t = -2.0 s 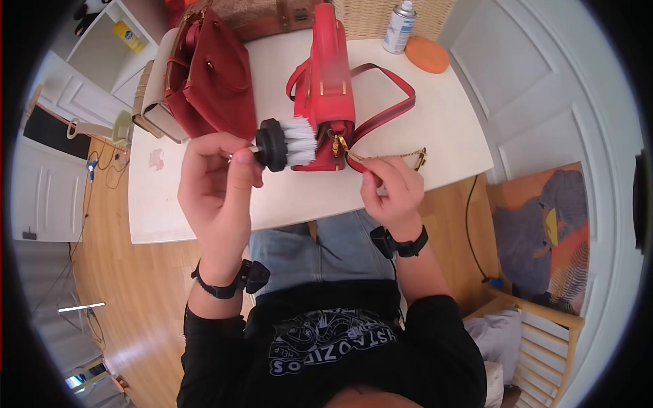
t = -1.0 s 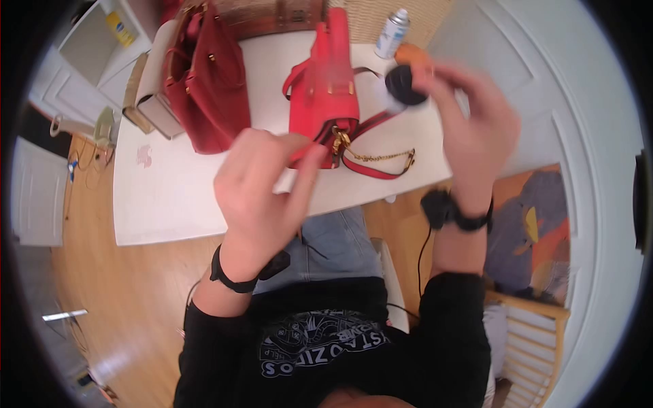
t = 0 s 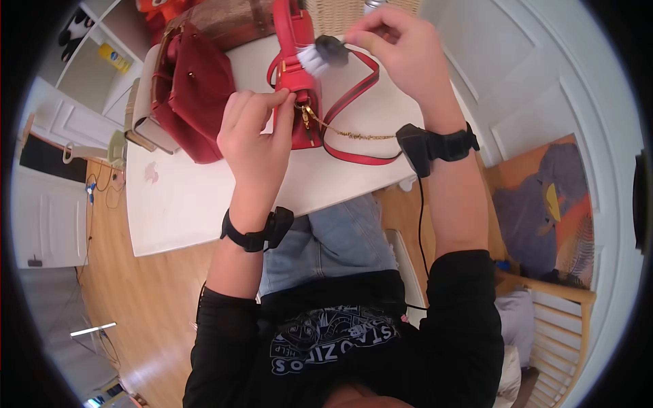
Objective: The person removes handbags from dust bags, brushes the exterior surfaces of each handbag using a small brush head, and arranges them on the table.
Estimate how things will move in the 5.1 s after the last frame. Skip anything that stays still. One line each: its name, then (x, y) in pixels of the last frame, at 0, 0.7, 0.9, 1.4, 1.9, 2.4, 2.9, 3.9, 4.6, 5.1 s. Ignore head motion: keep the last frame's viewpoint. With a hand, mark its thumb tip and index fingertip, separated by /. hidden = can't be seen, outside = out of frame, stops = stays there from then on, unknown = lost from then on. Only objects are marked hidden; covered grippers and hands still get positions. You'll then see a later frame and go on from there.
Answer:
small black brush head with white bristles: (324, 54) outside outside (325, 28) (322, 23) (322, 29) (333, 27) (329, 51) (331, 81) (329, 67)
bright red handbag with gold chain strap: (298, 82) (294, 68) (290, 67) (296, 76) (296, 67) (287, 71) stops
left hand: (287, 96)/(283, 93) (291, 117)/(294, 94) (288, 117)/(289, 97) (291, 99)/(285, 93) (275, 97)/(269, 100) (253, 107)/(247, 102) (256, 112)/(253, 101) (254, 112)/(253, 97) (257, 106)/(258, 93) (257, 108)/(257, 93)
right hand: (361, 33)/(366, 32) outside outside (352, 20)/(353, 20) (348, 13)/(347, 13) (344, 40)/(344, 40) (356, 34)/(356, 33) (354, 40)/(352, 42) (344, 63)/(348, 63) (342, 57)/(343, 56)

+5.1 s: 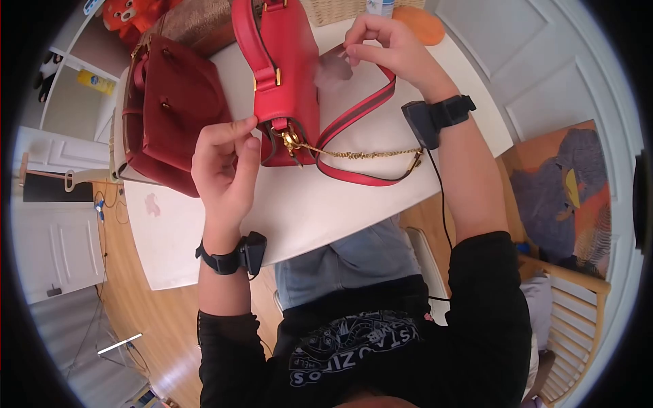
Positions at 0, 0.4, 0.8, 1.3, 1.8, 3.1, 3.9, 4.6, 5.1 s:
small black brush head with white bristles: (335, 67) (330, 56) (340, 39) (337, 44) (331, 45) (370, 29) (354, 21) (367, 71) (381, 146)
bright red handbag with gold chain strap: (287, 78) (285, 78) (287, 76) (287, 77) (287, 77) (291, 83) (293, 84) (279, 115) (283, 122)
left hand: (251, 140)/(247, 121) (250, 140)/(247, 122) (251, 137)/(246, 120) (252, 139)/(246, 121) (251, 137)/(247, 119) (333, 98)/(276, 46) (305, 126)/(241, 97) (270, 162)/(223, 140) (249, 144)/(218, 123)
right hand: (350, 53)/(351, 52) (357, 43)/(357, 43) (364, 26)/(363, 23) (358, 29)/(357, 28) (355, 31)/(354, 30) (391, 8)/(382, 8) (373, 15)/(368, 17) (363, 65)/(340, 41) (458, 190)/(451, 176)

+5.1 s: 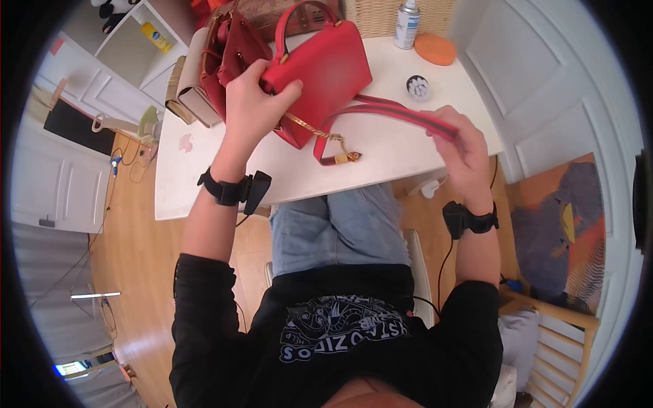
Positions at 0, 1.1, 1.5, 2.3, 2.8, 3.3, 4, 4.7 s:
bright red handbag with gold chain strap: (321, 80) (214, 125) (260, 136) (273, 124) (279, 125) (276, 121) (280, 111) (289, 107)
left hand: (297, 86)/(278, 71) (151, 140)/(153, 119) (225, 154)/(212, 142) (259, 144)/(242, 128) (264, 152)/(246, 133) (264, 156)/(238, 136) (253, 161)/(244, 151) (244, 158)/(234, 142)
right hand: (434, 135)/(427, 122) (542, 196)/(540, 189) (597, 237)/(598, 202) (466, 201)/(452, 185) (455, 195)/(451, 180) (334, 208)/(331, 206) (396, 81)/(398, 68) (364, 73)/(352, 68)

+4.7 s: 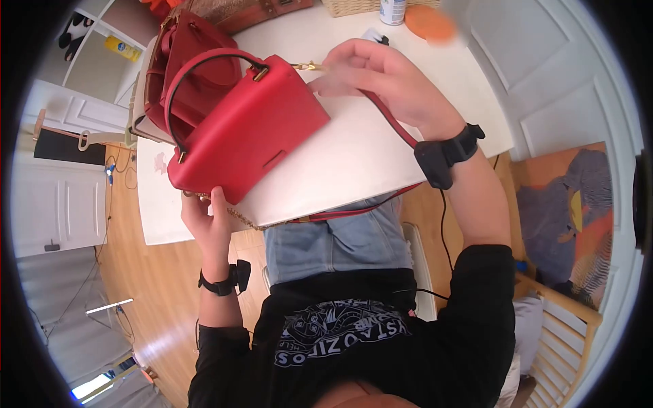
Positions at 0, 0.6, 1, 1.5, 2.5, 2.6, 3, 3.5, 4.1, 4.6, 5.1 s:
bright red handbag with gold chain strap: (250, 128) (258, 105) (255, 106) (251, 115) (256, 118) (256, 117) (241, 120) (240, 124) (225, 121) stops
left hand: (214, 187)/(202, 170) (239, 162)/(223, 151) (252, 174)/(246, 166) (254, 175)/(250, 167) (255, 176)/(252, 169) (255, 177)/(251, 169) (246, 185)/(247, 180) (229, 177)/(229, 171) (230, 166)/(214, 149) (229, 160)/(221, 152) (230, 164)/(224, 156)
right hand: (339, 73)/(323, 66) (322, 81)/(323, 52) (288, 114)/(291, 44) (287, 133)/(268, 83) (280, 188)/(271, 178) (274, 188)/(269, 176) (242, 158)/(245, 147) (256, 155)/(263, 146) (256, 155)/(258, 142) (254, 162)/(240, 149) (255, 152)/(247, 149)

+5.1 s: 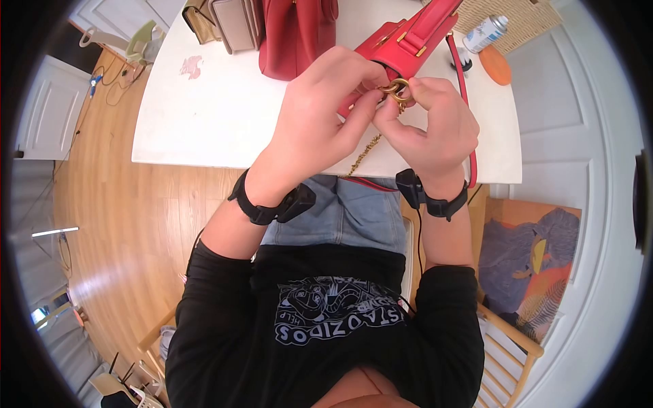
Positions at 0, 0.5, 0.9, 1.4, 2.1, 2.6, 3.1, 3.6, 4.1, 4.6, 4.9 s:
bright red handbag with gold chain strap: (403, 49) (396, 45) (401, 44) (397, 41) (393, 37) (391, 37) (396, 36) (403, 41) (398, 39) (398, 33) (396, 33)
left hand: (369, 90)/(378, 79) (364, 82)/(376, 72) (368, 85)/(382, 75) (362, 78)/(376, 70) (364, 79)/(374, 67) (362, 85)/(375, 73) (365, 88)/(385, 74) (371, 91)/(390, 84) (378, 91)/(391, 78) (377, 81)/(386, 71) (375, 85)/(382, 71)
right hand: (391, 94)/(411, 88) (391, 99)/(399, 80) (390, 90)/(405, 73) (383, 87)/(398, 68) (401, 83)/(396, 61) (399, 86)/(393, 62) (403, 88)/(406, 74) (409, 100)/(413, 86) (414, 91)/(418, 80) (401, 89)/(408, 80) (404, 91)/(406, 83)

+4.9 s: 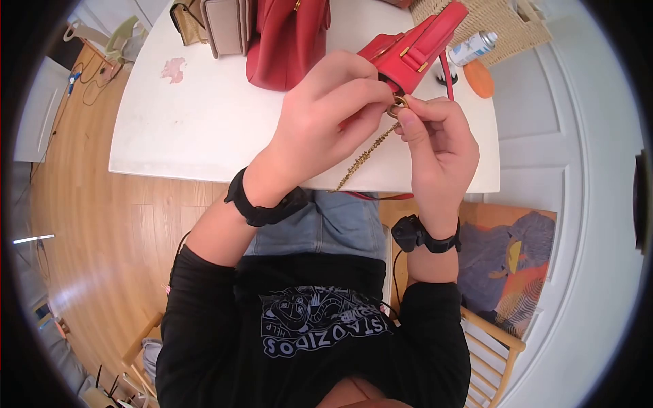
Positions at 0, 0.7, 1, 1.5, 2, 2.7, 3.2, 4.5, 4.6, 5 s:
bright red handbag with gold chain strap: (402, 55) (402, 57) (399, 56) (385, 70) (383, 76) (390, 85) (389, 87) (403, 78) stops
left hand: (374, 107)/(386, 95) (376, 109)/(380, 105) (368, 105)/(371, 102) (351, 135)/(354, 120) (350, 153)/(362, 120) (364, 149)/(361, 121) (363, 151)/(354, 129) (365, 159)/(378, 155) (366, 160)/(383, 156) (345, 149)/(376, 145)
right hand: (403, 114)/(405, 107) (397, 117)/(405, 111) (409, 113)/(422, 104) (387, 139)/(396, 130) (372, 155)/(370, 147) (374, 161)/(374, 158) (373, 163)/(370, 159) (387, 164)/(385, 161) (387, 163)/(384, 160) (379, 173)/(380, 152)

